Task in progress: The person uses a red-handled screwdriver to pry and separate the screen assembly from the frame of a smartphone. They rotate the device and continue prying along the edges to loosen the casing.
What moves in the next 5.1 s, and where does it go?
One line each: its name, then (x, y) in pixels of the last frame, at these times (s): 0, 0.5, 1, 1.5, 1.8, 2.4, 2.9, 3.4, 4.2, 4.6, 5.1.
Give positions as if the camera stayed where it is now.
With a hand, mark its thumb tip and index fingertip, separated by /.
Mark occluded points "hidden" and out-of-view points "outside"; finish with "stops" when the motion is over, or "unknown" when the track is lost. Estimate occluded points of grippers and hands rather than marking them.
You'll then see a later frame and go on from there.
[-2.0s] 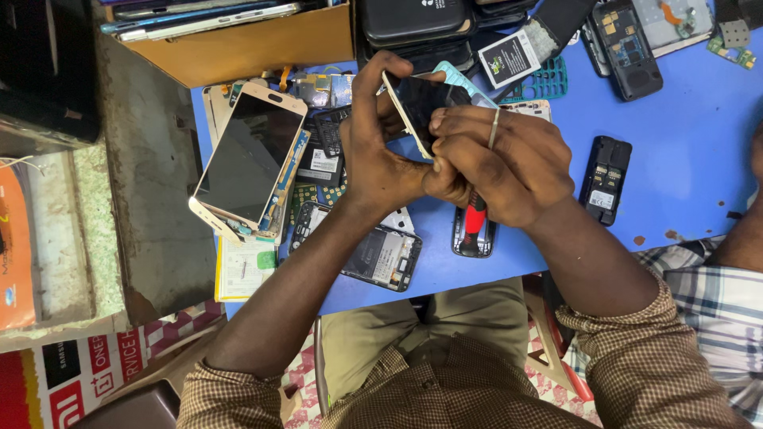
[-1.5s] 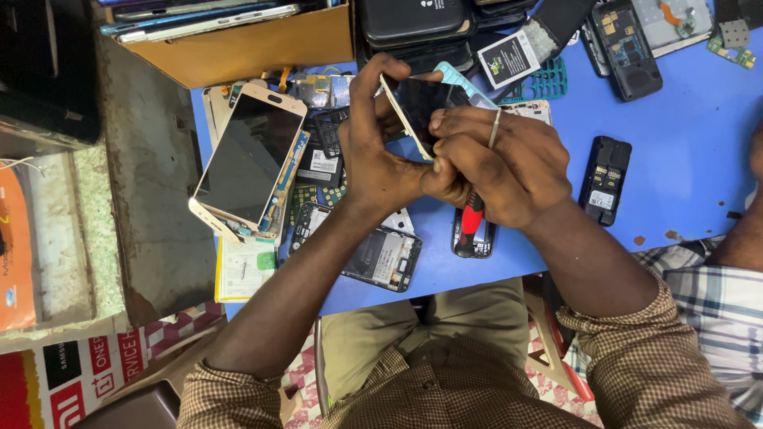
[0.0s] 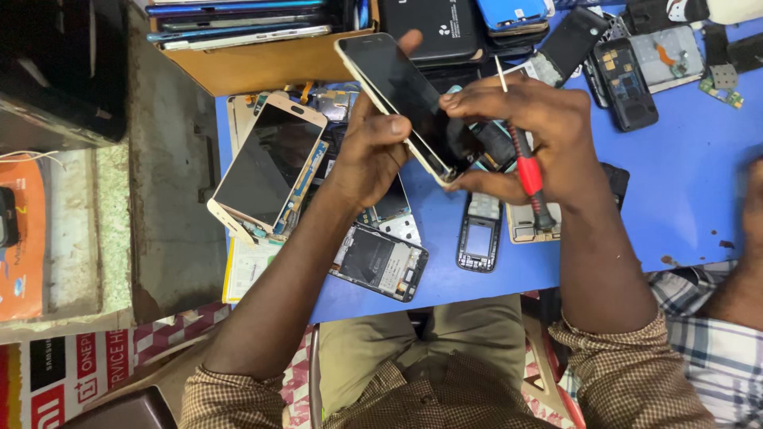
gold-framed smartphone with cracked black screen: (407, 108) (408, 109) (410, 102) (397, 97) (395, 100) (393, 101) (391, 99) (392, 99) (402, 142) (403, 157) (408, 157)
red-handled screwdriver: (525, 155) (534, 145) (544, 139) (527, 146) (517, 167) (515, 177) (511, 177) (511, 177) (611, 169) (575, 178) (564, 174)
left hand: (405, 128)/(410, 42) (403, 117)/(419, 49) (387, 92)/(423, 58) (374, 85)/(416, 52) (373, 100)/(409, 42) (376, 109)/(406, 29) (373, 105)/(407, 29) (375, 103)/(410, 30) (362, 171)/(452, 64) (352, 194)/(457, 125) (347, 185)/(455, 159)
right hand: (440, 188)/(450, 106) (454, 142)/(459, 109) (460, 155)/(466, 111) (454, 132)/(461, 100) (451, 133)/(458, 115) (458, 132)/(462, 117) (461, 125)/(460, 114) (457, 134)/(463, 113) (560, 138)/(515, 112) (493, 170)/(488, 163) (480, 164)/(485, 157)

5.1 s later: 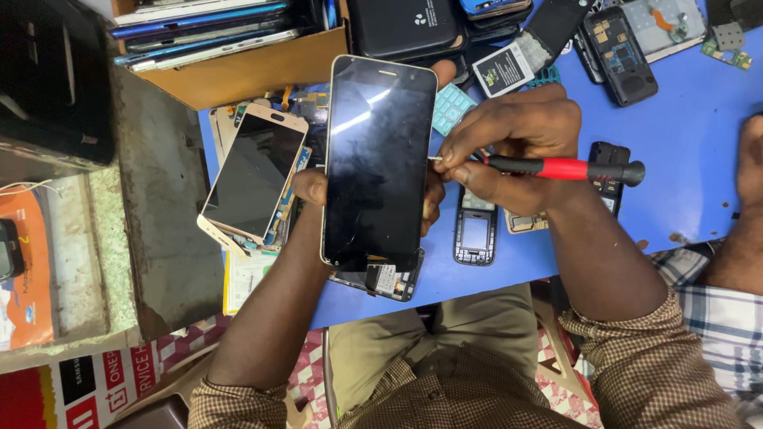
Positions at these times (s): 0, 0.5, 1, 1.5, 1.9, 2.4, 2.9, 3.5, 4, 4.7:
gold-framed smartphone with cracked black screen: (378, 162) (377, 168) (380, 172) (379, 170) (384, 165) (388, 163) (389, 164) (388, 191) (376, 188) (379, 195)
red-handled screwdriver: (539, 167) (538, 165) (541, 166) (533, 174) (529, 177) (522, 187) (520, 193) (542, 191) (545, 192) (551, 188)
left hand: (316, 196)/(429, 158) (323, 200)/(436, 165) (341, 198)/(449, 151) (345, 206)/(453, 139) (350, 216)/(434, 103) (364, 222)/(408, 73) (359, 225)/(426, 92) (345, 247)/(448, 128) (324, 237)/(430, 99) (344, 243)/(446, 150)
right hand: (453, 163)/(456, 155) (454, 153)/(458, 147) (455, 150)/(461, 142) (455, 149)/(462, 143) (453, 146)/(466, 141) (454, 139)/(465, 137) (456, 141)/(464, 137) (471, 155)/(483, 146) (465, 171)/(470, 162) (458, 175)/(471, 164)

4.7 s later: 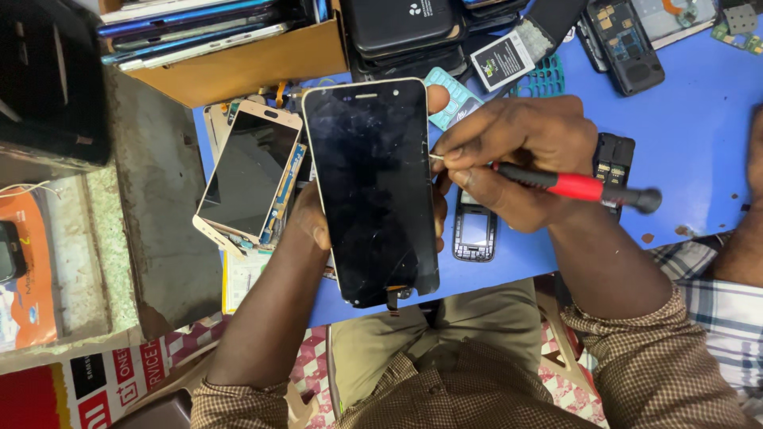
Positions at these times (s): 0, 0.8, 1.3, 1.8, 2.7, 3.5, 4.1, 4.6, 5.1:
gold-framed smartphone with cracked black screen: (374, 191) (386, 184) (372, 143) (423, 100) (405, 108) (407, 106) (401, 105) stops
red-handled screwdriver: (552, 181) (548, 194) (553, 154) (510, 126) (487, 157) (489, 158) (481, 173) (477, 180) (478, 186)
left hand: (338, 242)/(444, 142) (348, 240)/(451, 152) (344, 213)/(419, 103) (448, 167)/(380, 27) (453, 170)/(391, 65) (458, 166)/(389, 56) stops
right hand: (455, 169)/(468, 157) (450, 154)/(465, 147) (485, 120)/(494, 94) (424, 165)/(436, 70) (411, 149)/(415, 113) (415, 141)/(422, 108) (416, 135)/(419, 112) (415, 135)/(418, 111) (402, 143)/(414, 118)

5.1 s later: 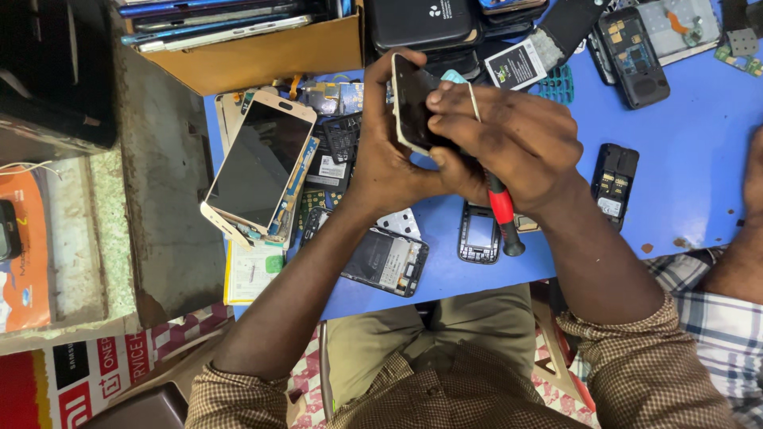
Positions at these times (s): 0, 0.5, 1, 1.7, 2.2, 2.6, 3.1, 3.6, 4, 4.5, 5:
gold-framed smartphone with cracked black screen: (420, 105) (437, 129) (405, 108) (396, 95) (385, 95) (380, 112) (395, 126) (419, 125) (422, 126) (418, 132) (417, 137)
red-handled screwdriver: (496, 186) (574, 136) (569, 113) (538, 121) (542, 125) (591, 105) (574, 130) (554, 94) (536, 100) (509, 123) (500, 118)
left hand: (467, 166)/(407, 61) (466, 186)/(455, 74) (367, 112)/(446, 62) (357, 85)/(440, 55) (330, 91)/(410, 35) (294, 87)/(439, 79) (340, 99)/(438, 126) (338, 79)/(464, 96) (361, 72)/(464, 90) (380, 86)/(443, 83) (386, 94)/(440, 88)
right hand: (424, 140)/(438, 117) (499, 95)/(505, 74) (486, 104)/(497, 68) (457, 126)/(461, 94) (454, 121)/(462, 98) (529, 78)/(492, 72) (487, 126)/(489, 112) (501, 73)/(488, 61) (468, 79)/(471, 61) (450, 99)/(450, 86) (445, 99)/(443, 89)

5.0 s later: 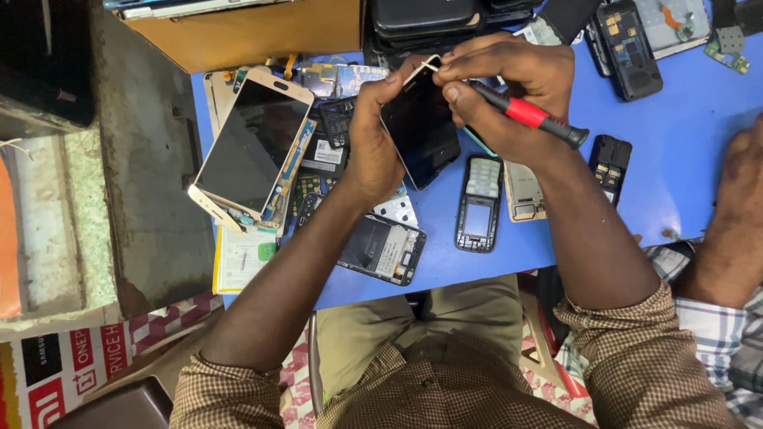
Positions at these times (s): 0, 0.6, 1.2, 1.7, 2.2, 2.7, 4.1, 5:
gold-framed smartphone with cracked black screen: (421, 124) (415, 128) (414, 130) (407, 111) (405, 117) stops
red-handled screwdriver: (508, 106) (502, 108) (497, 111) (525, 77) (475, 105) (451, 108) (455, 109) (452, 115)
left hand: (392, 76)/(447, 74) (384, 82)/(440, 87) (383, 80)/(438, 78) (362, 77)/(426, 71) (366, 86)/(420, 68) (378, 99)/(421, 59) (386, 104)/(425, 69) (384, 102)/(425, 72)
right hand: (452, 84)/(450, 74) (444, 90)/(440, 84) (439, 95)/(436, 89) (468, 61)/(476, 35) (462, 69)/(461, 36) (430, 102)/(418, 68) (432, 105)/(415, 86) (426, 109)/(409, 92)

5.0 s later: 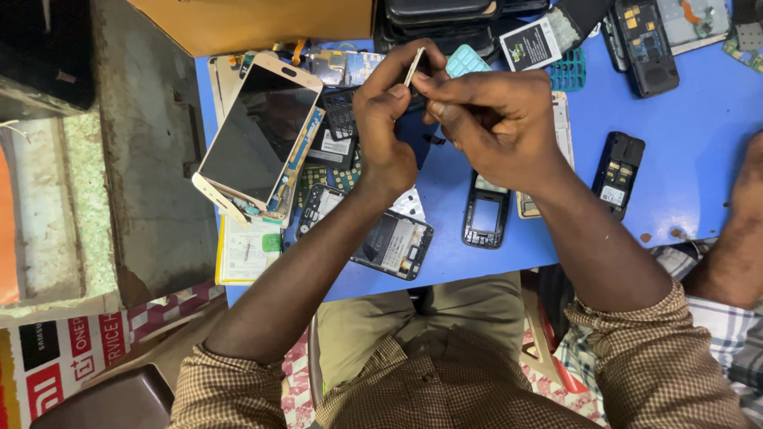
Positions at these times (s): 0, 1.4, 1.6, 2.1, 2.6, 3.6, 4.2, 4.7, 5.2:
red-handled screwdriver: (465, 108) (483, 92) (487, 108) (492, 93) (503, 81) (509, 91) (505, 105) stops
left hand: (394, 93)/(437, 63) (405, 97)/(435, 56) (406, 96)/(441, 64) (409, 98)/(442, 52) (393, 82)/(444, 60) (338, 28)/(433, 51) (344, 50)/(413, 42) (348, 53)/(415, 51) (365, 60)/(423, 52)
right hand: (437, 101)/(421, 83) (450, 79)/(440, 65) (455, 89)/(440, 72) (463, 73)/(446, 59) (463, 65)/(453, 53) (474, 73)/(465, 59) (459, 84)/(455, 78) (456, 91)/(451, 79) (467, 79)/(453, 72)

